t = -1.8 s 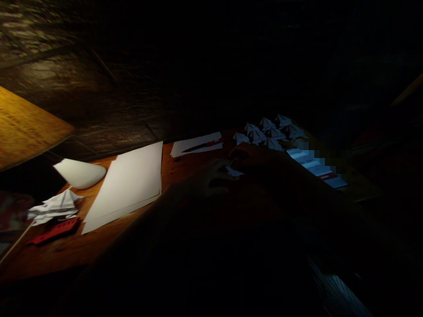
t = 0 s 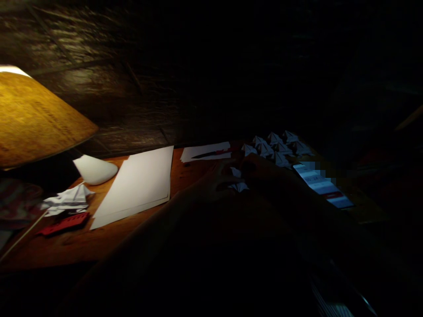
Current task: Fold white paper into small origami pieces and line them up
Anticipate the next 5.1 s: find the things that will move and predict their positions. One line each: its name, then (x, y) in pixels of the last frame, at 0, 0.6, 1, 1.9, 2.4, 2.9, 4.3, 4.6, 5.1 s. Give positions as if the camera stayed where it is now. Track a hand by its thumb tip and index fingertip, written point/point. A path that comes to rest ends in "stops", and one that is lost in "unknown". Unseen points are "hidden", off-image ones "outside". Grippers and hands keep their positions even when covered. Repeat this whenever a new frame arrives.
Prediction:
white folded origami piece: (237, 180) (233, 158) (234, 159) (232, 166) (232, 167) (230, 170) (230, 164) (231, 166) (232, 160)
left hand: (236, 195)/(243, 181) (230, 166)/(225, 169) (229, 166)/(226, 160) (230, 170)/(228, 168) (231, 171)/(226, 173) (231, 172)/(228, 168) (227, 166)/(224, 168) (225, 165)/(222, 171) (226, 163)/(225, 164)
right hand: (243, 176)/(240, 169) (236, 166)/(240, 159) (235, 166)/(235, 162) (233, 171)/(236, 166) (234, 172)/(239, 167) (235, 173)/(241, 170) (236, 159)/(241, 160) (236, 161)/(244, 161) (231, 173)/(229, 167)

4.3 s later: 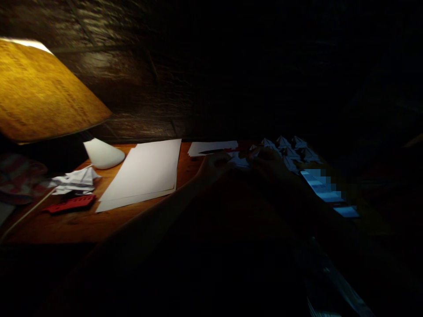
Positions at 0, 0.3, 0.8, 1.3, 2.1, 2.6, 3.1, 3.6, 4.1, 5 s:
white folded origami piece: (240, 163) (241, 165) (241, 159) (241, 159) (239, 161) (241, 155) (242, 157) (235, 165) (233, 173) (234, 167)
left hand: (237, 164)/(233, 166) (234, 163)/(231, 168) (236, 162)/(233, 162) (237, 166)/(235, 163) (240, 170)/(238, 166) (231, 157)/(230, 163) (229, 156)/(228, 162) (224, 157)/(221, 161) (231, 157)/(227, 159) (234, 165)/(232, 159)
right hand: (247, 158)/(251, 160) (247, 160)/(254, 161) (240, 172)/(238, 166) (241, 172)/(238, 167) (239, 173)/(235, 170) (240, 169)/(246, 169) (242, 171)/(253, 170) (245, 161)/(243, 163) (240, 179)/(234, 163) (242, 172)/(236, 158)

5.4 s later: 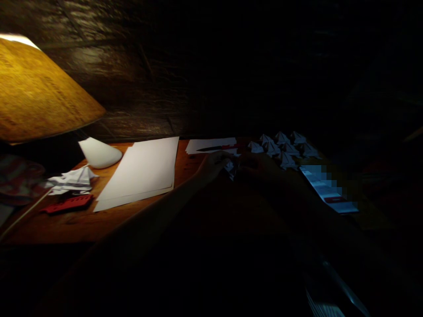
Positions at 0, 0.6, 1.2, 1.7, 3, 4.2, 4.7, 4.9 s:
white folded origami piece: (231, 167) (234, 176) (236, 178) stops
left hand: (229, 160)/(233, 158) (234, 177)/(238, 171) (234, 177)/(238, 173) (234, 176)/(237, 175) stops
right hand: (240, 168)/(236, 164) (242, 171)/(236, 168) (242, 172)/(239, 172) (240, 177)/(239, 175) stops

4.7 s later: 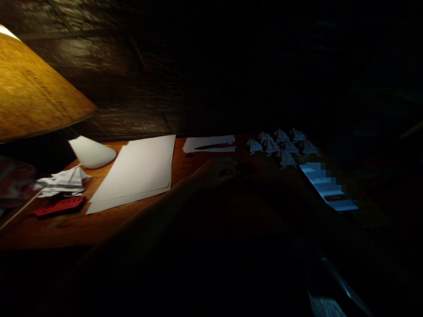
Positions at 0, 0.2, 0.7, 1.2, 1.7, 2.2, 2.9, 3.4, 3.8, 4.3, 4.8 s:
right hand: (240, 177)/(238, 173) (238, 176)/(239, 171) (237, 177)/(240, 172) (238, 176)/(239, 172) (239, 176)/(239, 172) (239, 177)/(234, 172) (240, 169)/(236, 171) (242, 166)/(237, 167) (243, 167)/(236, 166) (242, 169)/(235, 170) (242, 171)/(237, 168)

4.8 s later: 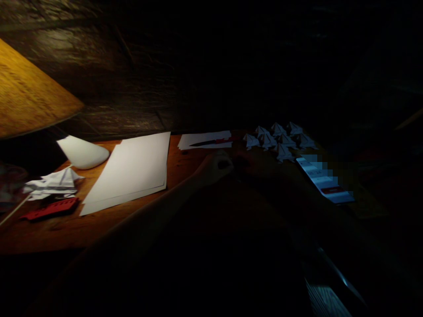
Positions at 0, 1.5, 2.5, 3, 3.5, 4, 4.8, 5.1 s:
white folded origami piece: (235, 174) (235, 176) (235, 177) (231, 168) (231, 154) (233, 149) stops
left hand: (231, 168)/(231, 169) (230, 167)/(229, 167) (231, 167)/(232, 168) (231, 162)/(229, 154) (231, 159)/(233, 149) (230, 159)/(234, 148) stops
right hand: (239, 167)/(234, 164) (239, 167)/(232, 162) (239, 166)/(233, 165) (239, 162)/(237, 161) (239, 151)/(239, 155) (239, 156)/(240, 159) (233, 151)/(238, 156) (233, 152)/(238, 154)

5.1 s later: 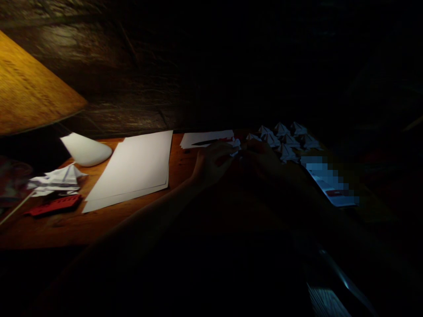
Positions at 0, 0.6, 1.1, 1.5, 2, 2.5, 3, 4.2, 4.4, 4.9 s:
left hand: (233, 156)/(239, 149) (232, 157)/(241, 151) (233, 155)/(234, 152) (233, 158)/(232, 153) (236, 156)/(228, 156) (235, 156)/(227, 156) (235, 158)/(228, 157) (236, 152)/(234, 154) stops
right hand: (236, 151)/(241, 154) (236, 152)/(243, 154) (235, 149)/(243, 149) (241, 156)/(242, 142) (239, 156)/(237, 144) (240, 158)/(237, 145) (238, 155)/(238, 150) (238, 149)/(239, 145) (238, 150)/(239, 145) (237, 153)/(237, 148)

